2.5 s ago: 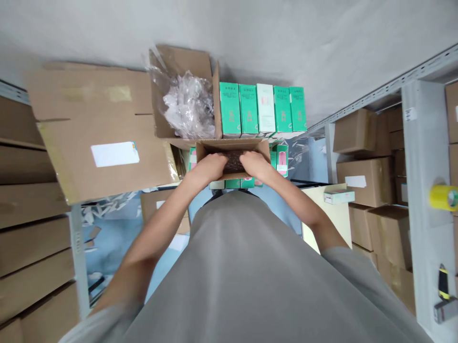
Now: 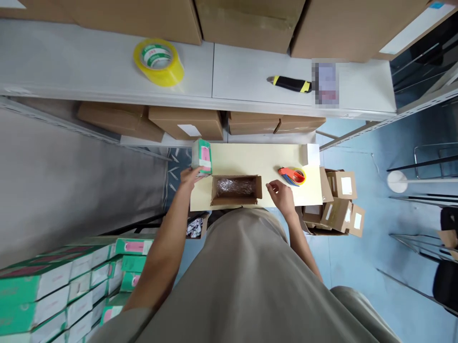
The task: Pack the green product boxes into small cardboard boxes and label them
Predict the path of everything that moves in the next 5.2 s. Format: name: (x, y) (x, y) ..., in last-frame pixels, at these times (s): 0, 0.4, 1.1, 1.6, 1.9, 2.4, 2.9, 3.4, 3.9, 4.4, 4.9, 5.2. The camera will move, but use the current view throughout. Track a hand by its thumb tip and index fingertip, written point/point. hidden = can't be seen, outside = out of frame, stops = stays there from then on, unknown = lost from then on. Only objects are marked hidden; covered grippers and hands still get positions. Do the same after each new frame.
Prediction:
small brown cardboard box: (236, 190) (236, 189) (236, 190) (236, 190) (236, 190) (236, 190) (218, 201) outside outside outside stops
pale green product box: (209, 162) (213, 161) (235, 188) (238, 187) (238, 188) (235, 192) (218, 202) (110, 332) outside outside stops
right hand: (267, 184)/(267, 188) (252, 188)/(250, 187) (255, 196)/(252, 177) (258, 191)/(251, 179) (256, 194)/(250, 181) (265, 185)/(268, 179) (245, 187)/(251, 191) (107, 295)/(142, 273) outside outside outside outside

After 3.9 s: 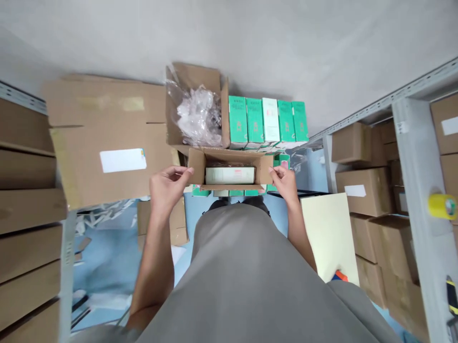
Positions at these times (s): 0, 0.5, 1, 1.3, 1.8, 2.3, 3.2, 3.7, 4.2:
clear plastic wrap sheet: (198, 112) (198, 112) (204, 97) (216, 108) (216, 111) (244, 105) (255, 141) (255, 170) (249, 172)
left hand: (192, 170)/(189, 174) (205, 131)/(190, 118) (196, 104)/(195, 103) (213, 124)/(212, 120) (211, 131)/(207, 127) (224, 118)/(215, 99) (243, 158)/(249, 143) (228, 171)/(221, 176) (216, 166)/(219, 162)
right hand: (268, 167)/(270, 177) (270, 161)/(270, 164) (256, 156)/(256, 158) (221, 106)/(223, 114) (217, 107)/(221, 112) (252, 105)/(248, 109) (272, 159)/(269, 160) (290, 174)/(281, 178) (289, 179)/(292, 165)

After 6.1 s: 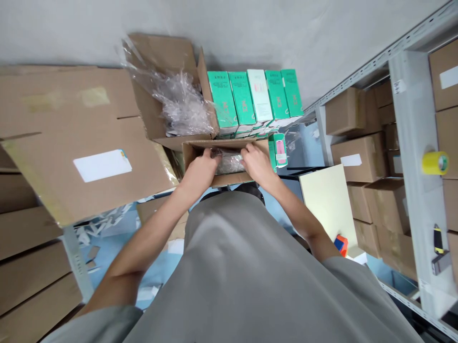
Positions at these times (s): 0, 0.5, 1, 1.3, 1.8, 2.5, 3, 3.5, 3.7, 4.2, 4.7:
small brown cardboard box: (226, 161) (226, 161) (226, 161) (226, 161) (263, 166) (346, 217) (354, 222) (344, 218) (343, 216) stops
pale green product box: (229, 164) (229, 164) (229, 164) (229, 164) (255, 167) (329, 212) (342, 217) (336, 215) hidden hidden hidden
clear plastic wrap sheet: (228, 160) (226, 160) (227, 160) (224, 161) (256, 163) (332, 212) (345, 217) (339, 215) (339, 213) hidden hidden
left hand: (214, 165)/(218, 159) (212, 163)/(216, 160) (215, 168)/(220, 165) (187, 168)/(178, 164) (219, 164)/(212, 168) (322, 192)/(317, 191) (338, 200)/(335, 200) (326, 214)/(334, 209) (332, 205)/(340, 197) (334, 200)/(332, 200) (333, 202)/(330, 202)
right hand: (244, 159)/(242, 156) (239, 157)/(237, 152) (244, 161)/(239, 163) (263, 154)/(267, 153) (293, 174)/(290, 178) (345, 234)/(337, 235) (349, 237)/(345, 237) (334, 225)/(336, 222) (336, 228)/(338, 225) (339, 228)/(336, 225) (340, 238)/(341, 239)

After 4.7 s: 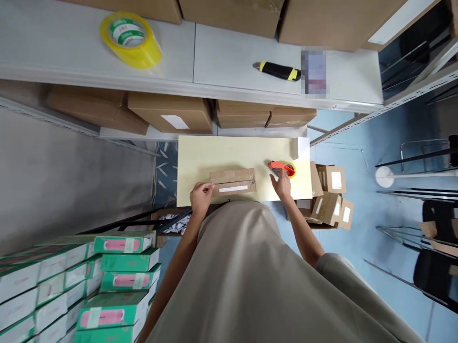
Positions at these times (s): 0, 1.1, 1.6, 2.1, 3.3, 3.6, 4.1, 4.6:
orange and blue tape dispenser: (283, 169) (234, 180) (235, 182) (232, 182) (230, 182) (231, 182) (236, 181) (291, 175)
left hand: (213, 185)/(214, 186) (213, 184)/(215, 182) (221, 178)/(224, 183) (218, 181)/(219, 182) unknown
right hand: (270, 176)/(273, 171) (232, 189)/(245, 182) (235, 189)/(245, 182) (230, 189)/(243, 183) (228, 190)/(240, 186) (230, 190)/(237, 186) (226, 191)/(238, 185) (283, 181)/(294, 179)

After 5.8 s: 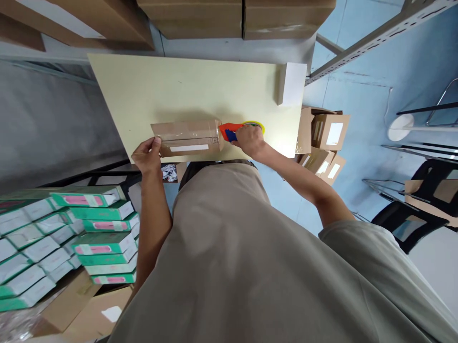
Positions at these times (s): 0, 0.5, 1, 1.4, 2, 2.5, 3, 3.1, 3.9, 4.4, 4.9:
small brown cardboard box: (186, 138) (186, 138) (191, 136) (167, 102) (167, 112) (163, 110) stops
orange and blue tape dispenser: hidden (253, 128) (244, 132) (244, 132) (244, 132) (252, 128) (228, 149) (221, 155) (199, 197) (203, 205) (212, 192)
left hand: (157, 140)/(155, 137) (160, 140)/(161, 138) (183, 142)/(178, 137) (154, 127)/(150, 121) (158, 135)/(152, 123) (184, 149)/(179, 144) (195, 149)/(195, 145) (207, 159)/(207, 157) (186, 190)/(194, 179) (194, 196)/(198, 188) (202, 184)/(204, 182)

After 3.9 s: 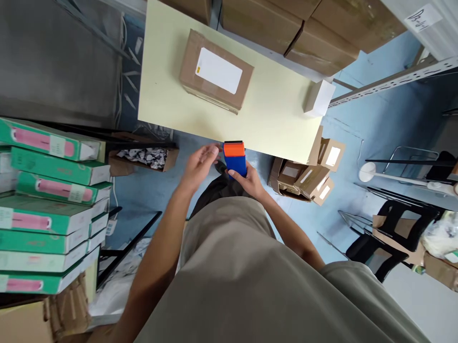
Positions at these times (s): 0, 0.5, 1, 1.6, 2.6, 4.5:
small brown cardboard box: (217, 72) (217, 72) (217, 72) (217, 72) (217, 72) (213, 82)
orange and blue tape dispenser: (235, 158) (234, 171) (241, 164) (266, 143) (260, 123) (229, 112)
left hand: (220, 149)/(222, 148) (234, 154)/(230, 154) (238, 149)/(233, 153) (221, 118)/(219, 123) (213, 96)/(220, 103) (210, 77)/(196, 53)
right hand: (228, 170)/(231, 166) (230, 185)/(233, 176) (239, 178)/(242, 168) (264, 152)/(273, 150) (254, 132)/(261, 132) (225, 124)/(221, 122)

